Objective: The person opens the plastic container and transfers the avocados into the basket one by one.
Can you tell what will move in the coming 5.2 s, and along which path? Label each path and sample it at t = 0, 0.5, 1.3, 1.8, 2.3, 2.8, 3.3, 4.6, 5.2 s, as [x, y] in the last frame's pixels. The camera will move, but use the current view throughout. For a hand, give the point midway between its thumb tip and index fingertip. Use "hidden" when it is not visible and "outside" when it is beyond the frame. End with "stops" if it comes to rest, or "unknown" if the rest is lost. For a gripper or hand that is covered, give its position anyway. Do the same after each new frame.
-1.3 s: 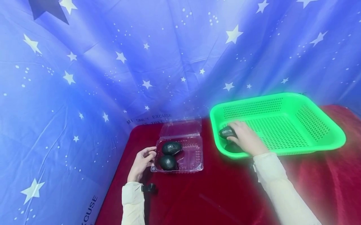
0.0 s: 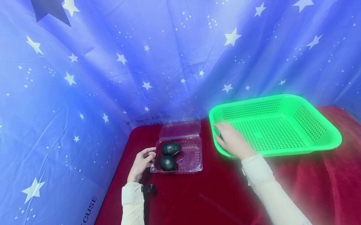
dark green avocado: [171, 149] [171, 149] [171, 149] [171, 149] [171, 149] [171, 149] [170, 149] [174, 148] [182, 142]
right hand: [219, 130] [206, 135] [189, 147] [181, 150] [177, 152] [175, 154] [175, 154] [178, 149] [186, 142]

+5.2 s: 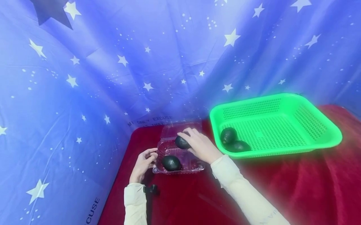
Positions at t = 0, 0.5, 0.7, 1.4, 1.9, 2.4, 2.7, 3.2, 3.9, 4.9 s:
dark green avocado: [183, 142] [193, 137] [196, 136] [206, 131] [216, 129] [224, 128] [228, 128] [234, 129] [240, 130] [244, 135]
right hand: [187, 142] [197, 137] [200, 136] [211, 131] [219, 129] [228, 128] [233, 127] [240, 128] [245, 130] [249, 134]

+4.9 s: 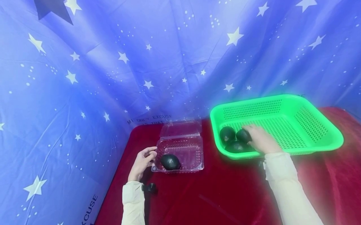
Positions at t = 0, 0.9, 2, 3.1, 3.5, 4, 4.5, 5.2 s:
right hand: [249, 135] [241, 132] [210, 138] [191, 152] [185, 156] [179, 157] [176, 158] [177, 161]

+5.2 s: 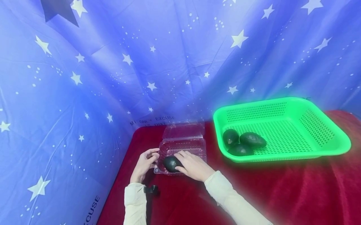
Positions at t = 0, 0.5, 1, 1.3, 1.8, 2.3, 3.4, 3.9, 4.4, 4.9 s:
dark green avocado: [173, 164] [173, 164] [172, 165] [173, 164] [172, 164] [173, 165] [178, 161] [182, 155] [188, 147] [197, 140]
right hand: [179, 163] [178, 164] [177, 165] [177, 165] [176, 165] [175, 164] [180, 161] [185, 156] [192, 148] [200, 141]

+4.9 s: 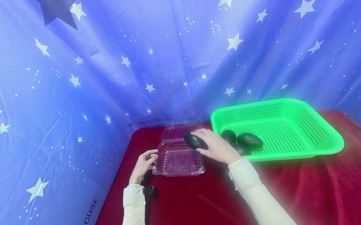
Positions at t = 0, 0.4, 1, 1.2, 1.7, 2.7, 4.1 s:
dark green avocado: [195, 141] [204, 135] [213, 131] [217, 130] [227, 125] [236, 127] [241, 134]
right hand: [198, 142] [208, 136] [217, 132] [220, 131] [231, 125] [240, 126] [244, 134]

